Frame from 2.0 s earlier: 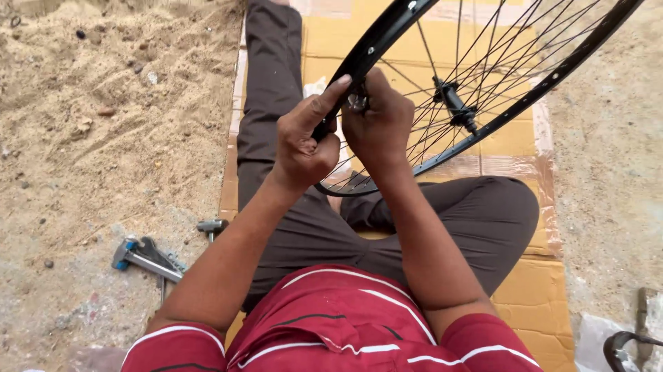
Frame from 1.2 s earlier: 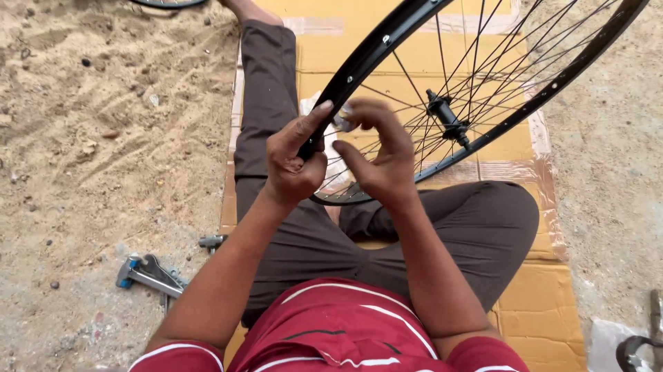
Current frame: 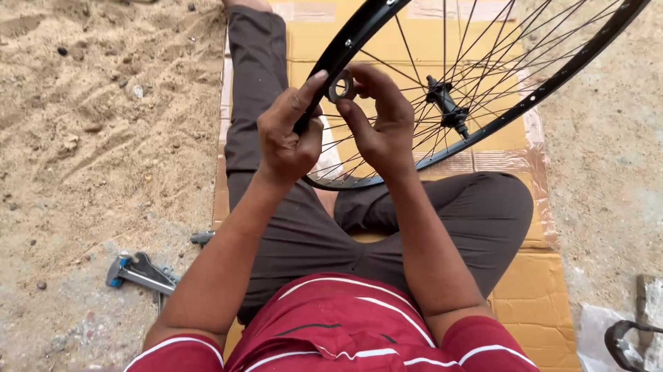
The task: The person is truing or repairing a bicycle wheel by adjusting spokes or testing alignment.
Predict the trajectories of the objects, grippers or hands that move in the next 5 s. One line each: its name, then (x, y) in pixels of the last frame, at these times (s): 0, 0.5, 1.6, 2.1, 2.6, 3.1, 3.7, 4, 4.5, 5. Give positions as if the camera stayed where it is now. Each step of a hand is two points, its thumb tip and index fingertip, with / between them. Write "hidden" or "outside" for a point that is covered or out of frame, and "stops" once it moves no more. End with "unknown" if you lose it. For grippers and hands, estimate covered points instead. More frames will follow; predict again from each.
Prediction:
black spoked bicycle wheel: (446, 105) (457, 98) (449, 87) (468, 112) (464, 111) (464, 112) (455, 109) (453, 103) (459, 111) (459, 111)
round metal spoke wrench: (341, 87) (414, 110) (423, 117) (360, 98) (354, 86) (359, 93) (359, 95) (361, 112) (336, 112) (337, 114)
left hand: (307, 117)/(319, 72) (349, 157)/(356, 87) (378, 142)/(386, 119) (324, 106)/(337, 85) (314, 102)/(328, 81) (321, 106)/(335, 84) (316, 105)/(312, 68) (320, 101)/(329, 82) (320, 92)/(329, 75) (319, 94)/(327, 77)
right hand: (341, 95)/(344, 72) (401, 108)/(403, 92) (429, 123)/(420, 96) (352, 89)/(357, 64) (333, 112)/(358, 65) (347, 91)/(365, 60) (343, 120)/(359, 90) (359, 125)/(369, 112) (340, 124)/(341, 104) (338, 113)/(344, 89)

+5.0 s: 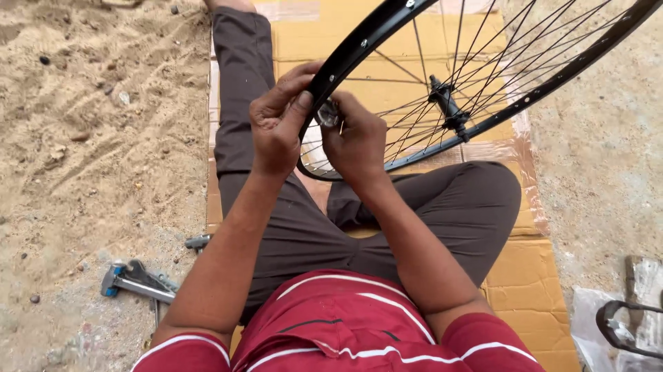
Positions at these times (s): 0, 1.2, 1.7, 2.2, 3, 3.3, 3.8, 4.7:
black spoked bicycle wheel: (449, 107) (440, 100) (447, 99) (452, 96) (462, 97) (462, 107) (458, 99) (460, 108)
round metal spoke wrench: (327, 114) (333, 122) (335, 118) (344, 114) (342, 91) (341, 96) (338, 90) (350, 103)
left hand: (310, 94)/(317, 77) (311, 105)/(319, 88) (316, 105)/(323, 86) (324, 101)/(333, 79) (313, 114)/(328, 76) (313, 115)/(331, 78) (312, 114)/(327, 78) (322, 119)/(343, 86)
right hand: (328, 113)/(334, 88) (325, 139)/(339, 107) (326, 123)/(329, 98) (336, 143)/(346, 122) (352, 90)/(340, 76) (333, 84)/(335, 64) (337, 109)/(342, 89) (347, 94)/(348, 80)

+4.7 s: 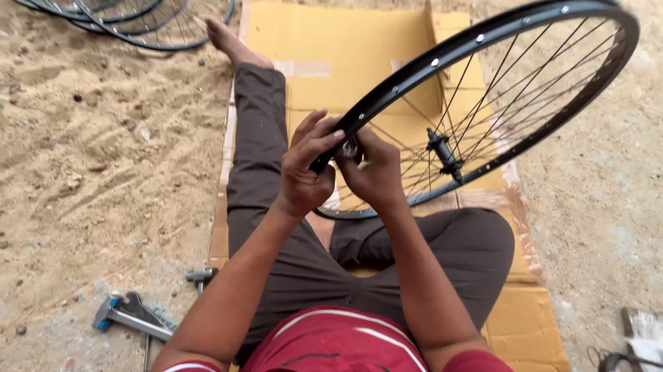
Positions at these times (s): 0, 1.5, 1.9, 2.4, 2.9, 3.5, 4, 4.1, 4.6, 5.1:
black spoked bicycle wheel: (444, 155) (437, 141) (439, 150) (439, 151) (434, 152) (434, 146) (436, 154) stops
round metal spoke wrench: (349, 148) (338, 132) (344, 140) (339, 143) (343, 146) (340, 142) (347, 151) (343, 146) (348, 150) (342, 147)
left hand: (323, 161)/(343, 133) (313, 147)/(319, 122) (318, 149)/(327, 126) (317, 153)/(326, 129) (320, 158)/(328, 133) (317, 154)/(325, 130) (325, 162)/(335, 138) stops
right hand: (347, 140)/(347, 129) (348, 142)/(344, 124) (334, 163)/(346, 142) (339, 136)/(348, 117) (338, 157)/(351, 145) (328, 162)/(345, 134) (341, 143)/(353, 132) (333, 149)/(344, 131) (338, 154)/(358, 126) (336, 155)/(346, 142)

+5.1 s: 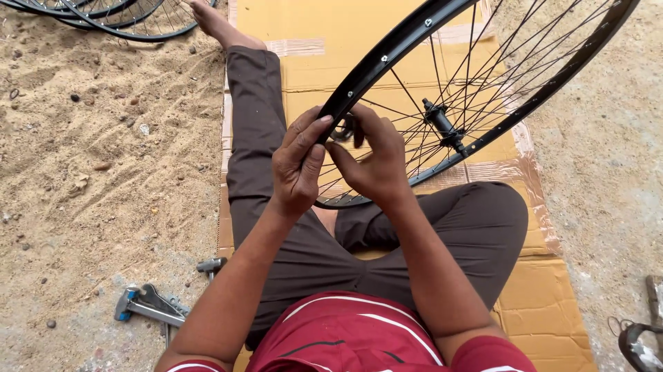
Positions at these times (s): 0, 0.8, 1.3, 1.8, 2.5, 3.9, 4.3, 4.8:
round metal spoke wrench: (343, 128) (322, 116) (336, 121) (335, 120) (342, 121) (381, 133) (340, 135) (346, 142)
left hand: (320, 144)/(328, 119) (299, 149)/(310, 108) (307, 153)/(320, 110) (306, 152)/(321, 109) (308, 153)/(324, 111) (326, 148)/(322, 121) (320, 137)/(325, 134) (322, 137)/(325, 132)
right hand: (337, 136)/(346, 122) (335, 111)/(328, 103) (329, 123)/(343, 96) (327, 127)/(332, 107) (328, 141)/(338, 107) (378, 142)/(386, 134) (351, 127)/(338, 134) (339, 150)/(354, 126)

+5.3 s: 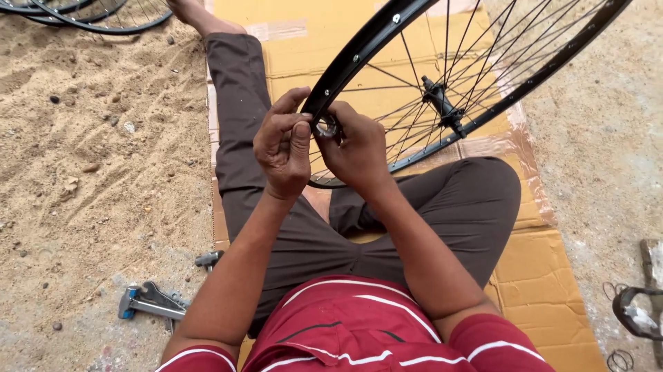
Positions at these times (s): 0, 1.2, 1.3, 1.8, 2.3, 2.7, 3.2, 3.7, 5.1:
black spoked bicycle wheel: (442, 105) (441, 104) (445, 104) (446, 105) (452, 95) (429, 106) (433, 112) (444, 117) (442, 116)
round metal spoke wrench: (326, 126) (330, 131) (334, 132) (335, 129) (370, 110) (318, 103) (322, 116) (322, 118) (338, 105)
left hand: (306, 123)/(308, 119) (310, 133)/(312, 128) (315, 132)/(315, 128) (319, 126)/(320, 124) (333, 144)/(345, 101) (293, 133)/(297, 93) (298, 137)/(307, 99) (301, 137)/(308, 103) (310, 142)/(319, 95)
right hand: (319, 122)/(327, 110) (324, 148)/(338, 136) (324, 130)/(339, 104) (330, 130)/(335, 116) (372, 124)/(386, 107) (329, 103)/(321, 98) (311, 113)/(318, 82) (318, 120)/(319, 105) (338, 125)/(340, 108)

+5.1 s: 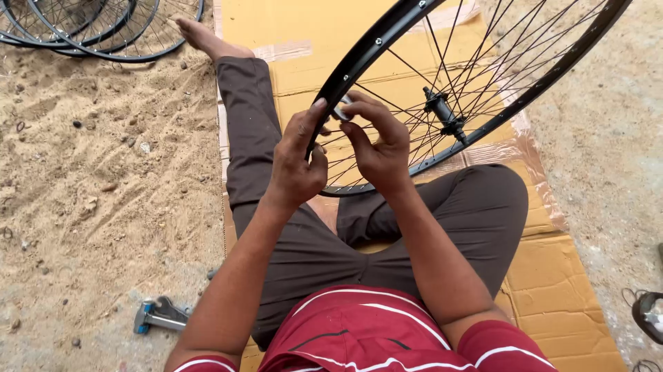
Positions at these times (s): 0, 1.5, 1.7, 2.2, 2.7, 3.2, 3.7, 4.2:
black spoked bicycle wheel: (444, 115) (435, 104) (432, 104) (437, 108) (434, 108) (438, 109) (444, 108) (450, 116)
round metal spoke wrench: (341, 107) (324, 108) (321, 110) (327, 114) (323, 112) (329, 114) (328, 114) (356, 107)
left hand: (314, 145)/(320, 98) (301, 139)/(305, 96) (299, 142)/(300, 96) (305, 141)/(309, 98) (302, 143)/(305, 101) (302, 143)/(307, 102) (306, 139)/(313, 99) (331, 146)/(320, 106)
right hand: (341, 127)/(343, 110) (325, 103)/(325, 82) (320, 111)/(322, 83) (327, 107)/(326, 92) (323, 122)/(324, 101) (324, 134)/(333, 117) (323, 113)/(329, 86) (350, 130)/(359, 110)

